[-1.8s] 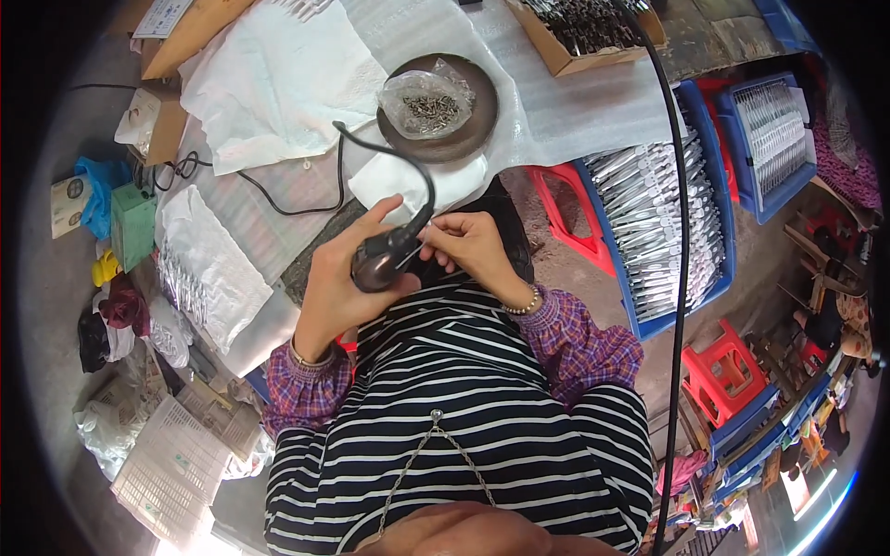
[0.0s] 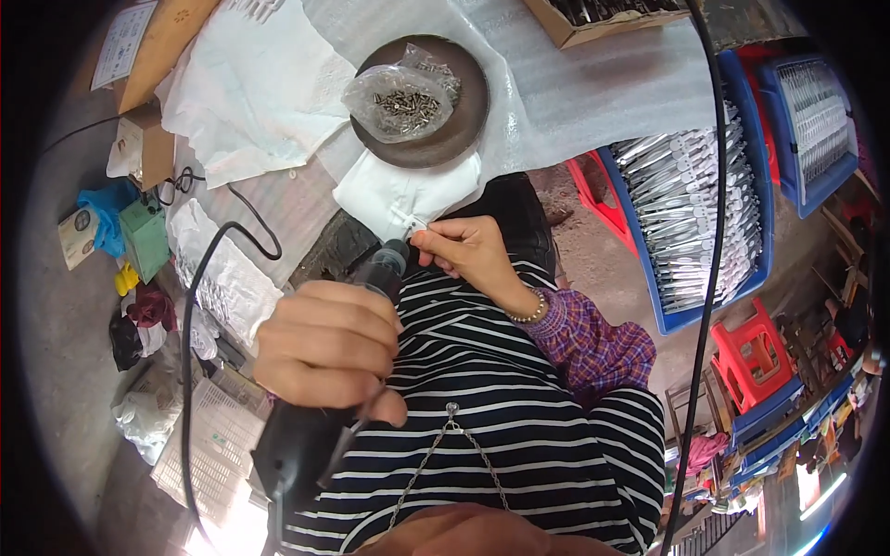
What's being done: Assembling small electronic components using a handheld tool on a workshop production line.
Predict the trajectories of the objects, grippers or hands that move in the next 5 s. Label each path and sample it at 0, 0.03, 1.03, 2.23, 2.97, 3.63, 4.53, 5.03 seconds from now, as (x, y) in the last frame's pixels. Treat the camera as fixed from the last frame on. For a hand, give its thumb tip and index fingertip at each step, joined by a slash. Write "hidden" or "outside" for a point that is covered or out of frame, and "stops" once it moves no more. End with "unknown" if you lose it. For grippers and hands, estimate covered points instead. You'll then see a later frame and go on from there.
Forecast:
black corded electric screwdriver: (328, 382) (331, 385) (307, 374) (365, 378) (325, 374) (279, 339) (247, 373) (254, 366)
slim metal rod with white plastic end: (414, 224) (416, 224) hidden (413, 225) (416, 211) (409, 229) (290, 14) outside
left hand: (406, 410)/(368, 379) (411, 410)/(374, 381) (392, 372)/(331, 354) (434, 368)/(396, 367) (407, 361)/(357, 352) (290, 354)/(257, 322) (278, 366)/(249, 348) (289, 351)/(254, 338)

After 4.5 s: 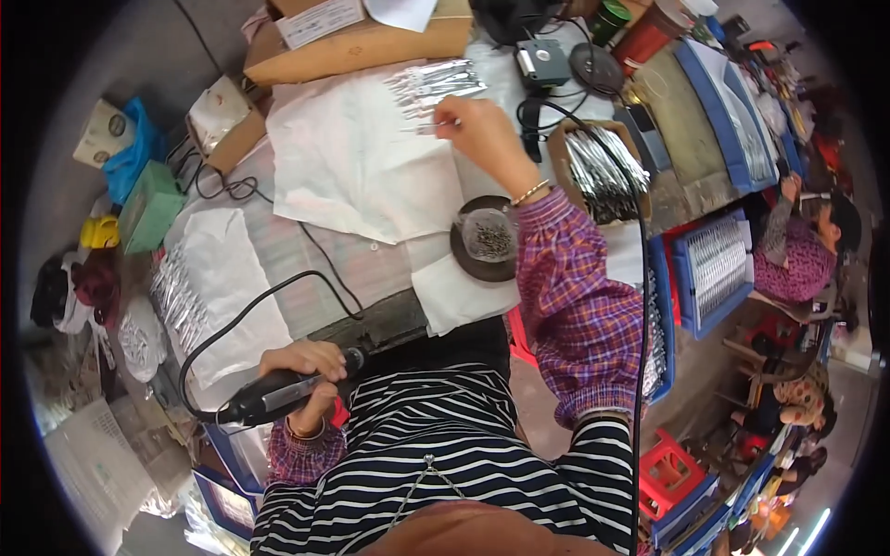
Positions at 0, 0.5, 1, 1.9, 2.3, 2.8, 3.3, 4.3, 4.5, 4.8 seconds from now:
black corded electric screwdriver: (288, 389) (284, 389) (328, 418) (290, 404) (300, 399) (310, 408) (407, 331) (448, 373) (466, 378) (464, 372)
slim metal rod with white plastic end: (434, 126) (435, 103) hidden hidden hidden hidden hidden hidden hidden hidden
slim metal rod with white plastic end: hidden hidden (182, 348) (190, 348) (177, 334) (440, 302) (462, 318) stops
left hand: (334, 390)/(301, 365) (341, 382)/(309, 358) (361, 433)/(343, 410) (310, 425)/(292, 402) (326, 424)/(304, 398) (362, 416)/(343, 396) (444, 356)/(441, 326) (473, 427)/(462, 362) (497, 417)/(483, 377) (494, 407)/(480, 372)
right hand: (440, 129)/(440, 121) (449, 106)/(448, 100) (267, 243)/(253, 232) (213, 313)/(209, 301) (214, 290)/(212, 273) (459, 274)/(447, 269) (453, 328)/(444, 331) (450, 330)/(447, 346) stops

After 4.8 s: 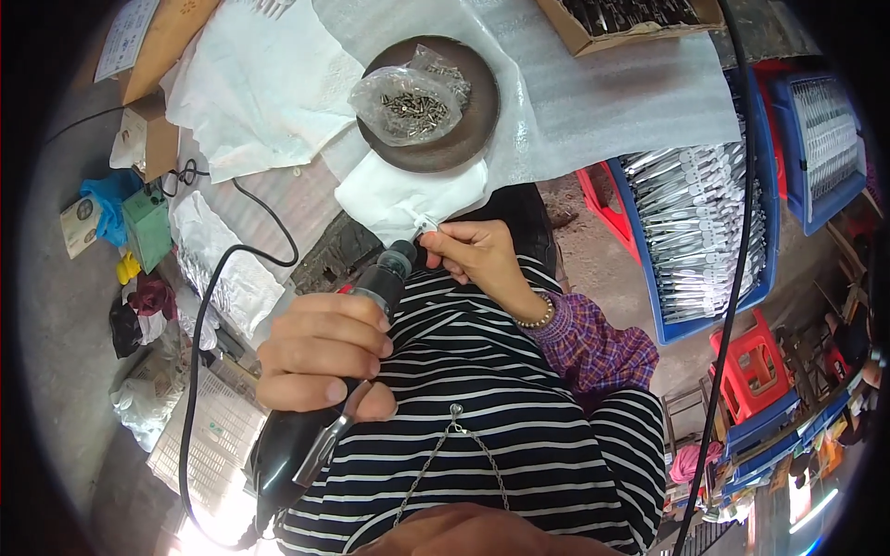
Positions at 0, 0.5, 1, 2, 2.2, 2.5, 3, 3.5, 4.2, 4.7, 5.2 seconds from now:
black corded electric screwdriver: (324, 381) (357, 386) (339, 379) (380, 389) (376, 385) (348, 379) (222, 421) (243, 390) (249, 376) (256, 374) (257, 367)
slim metal rod with white plastic end: (426, 224) (421, 227) (425, 221) (420, 229) (420, 229) (427, 222) (385, 254) outside outside outside outside
left hand: (397, 408)/(332, 388) (430, 387)/(376, 388) (416, 388)/(352, 384) (450, 378)/(400, 389) (448, 375)/(396, 383) (435, 377)/(377, 373) (257, 451)/(215, 419) (260, 391)/(240, 372) (270, 377)/(255, 352) (277, 375)/(263, 349) (285, 363)/(263, 345)
right hand: (427, 239)/(431, 260) (426, 244)/(427, 266) (427, 238)/(429, 259) (424, 246)/(425, 267) (424, 244)/(425, 263) (427, 233)/(434, 260) (384, 261)/(391, 265) outside outside outside outside

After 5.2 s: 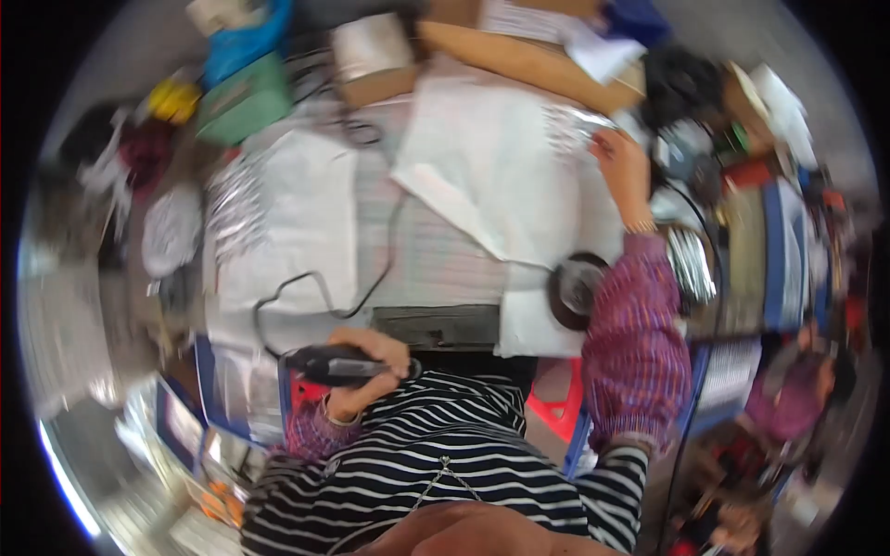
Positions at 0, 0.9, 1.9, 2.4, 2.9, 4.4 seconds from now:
black corded electric screwdriver: (341, 366) (337, 404) (369, 346) (426, 355) (427, 329) (434, 322)
slim metal rod with white plastic end: hidden (256, 251) (465, 282) (510, 328) (514, 340) (508, 338)
left hand: (398, 384)/(377, 352) (374, 421)/(363, 399) (418, 365)/(420, 337) (442, 368)/(442, 334) (452, 342)/(458, 319) (448, 337)/(453, 326)
right hand: (595, 148)/(597, 142) (278, 252)/(275, 238) (465, 280)/(465, 264) (511, 331)/(502, 318) (515, 346)/(507, 329) (509, 346)/(499, 333)

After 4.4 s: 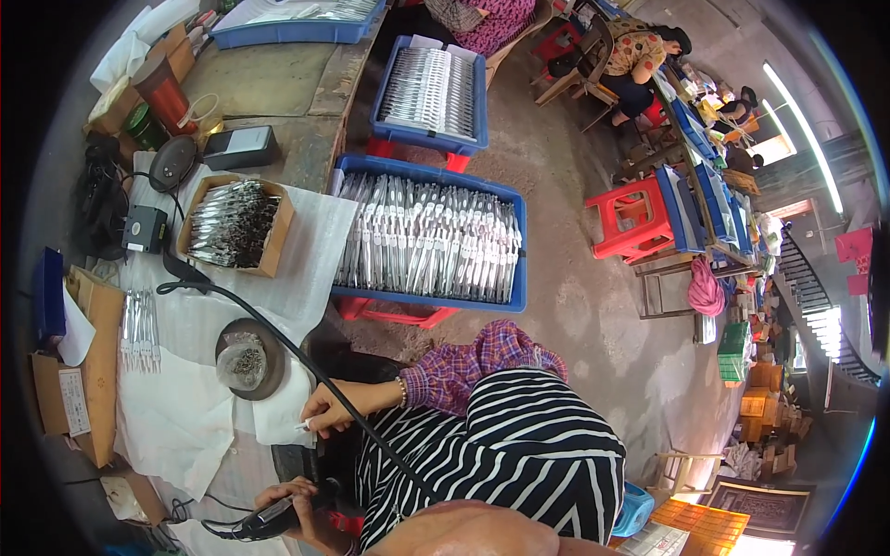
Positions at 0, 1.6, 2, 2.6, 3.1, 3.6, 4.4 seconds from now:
black corded electric screwdriver: (281, 513) (281, 490) (282, 470) (294, 445) (262, 505) (287, 498) (299, 484)
left hand: (294, 500)/(285, 494) (312, 470)/(282, 462) (317, 453)/(296, 448) (326, 440)/(292, 421) (300, 480)/(258, 473) (334, 480)/(286, 477) (330, 454)/(310, 470)
right hand: (311, 428)/(305, 429) (327, 417)/(314, 412) (320, 421)/(325, 426) (321, 426)/(331, 434) (320, 426)/(336, 434) (321, 428)/(335, 437) (327, 433)/(344, 443)

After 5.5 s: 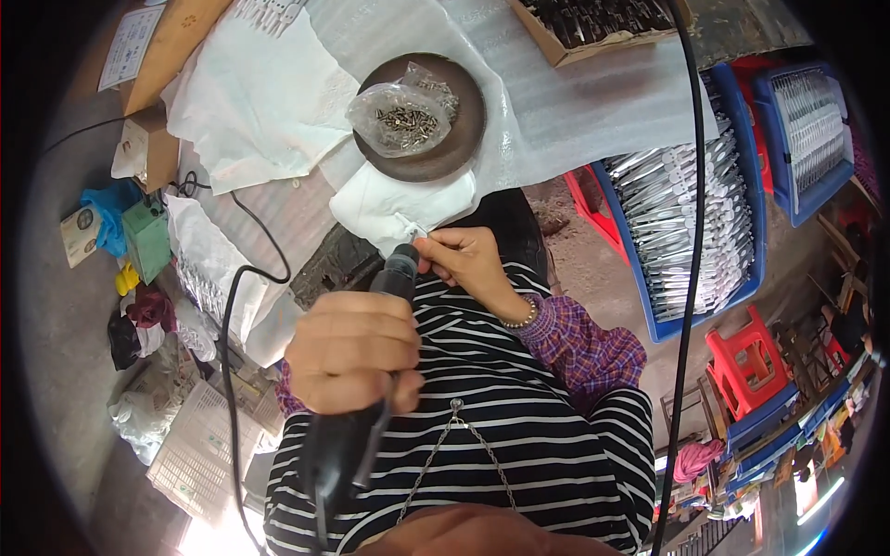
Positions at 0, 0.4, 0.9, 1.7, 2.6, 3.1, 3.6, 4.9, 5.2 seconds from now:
black corded electric screwdriver: (357, 381) (365, 374) (345, 377) (242, 388) (263, 378) (272, 381) (270, 372) (273, 347) hidden
slim metal rod with white plastic end: (414, 231) (412, 231) (414, 230) (287, 25) (108, 215) (108, 215) (108, 215) outside outside
left hand: (419, 371)/(377, 378) (434, 360)/(390, 368) (415, 363)/(368, 363) (267, 385)/(244, 364) (297, 368)/(270, 351) (303, 376)/(279, 360) (301, 366)/(277, 348) (300, 340)/(281, 326) unknown
right hand: (415, 245)/(420, 268) (414, 246)/(417, 268) (420, 240)/(424, 259) (306, 18)/(301, 16) outside/(201, 538) outside/(240, 555) (136, 406)/(192, 426) (360, 15)/outside (364, 25)/outside

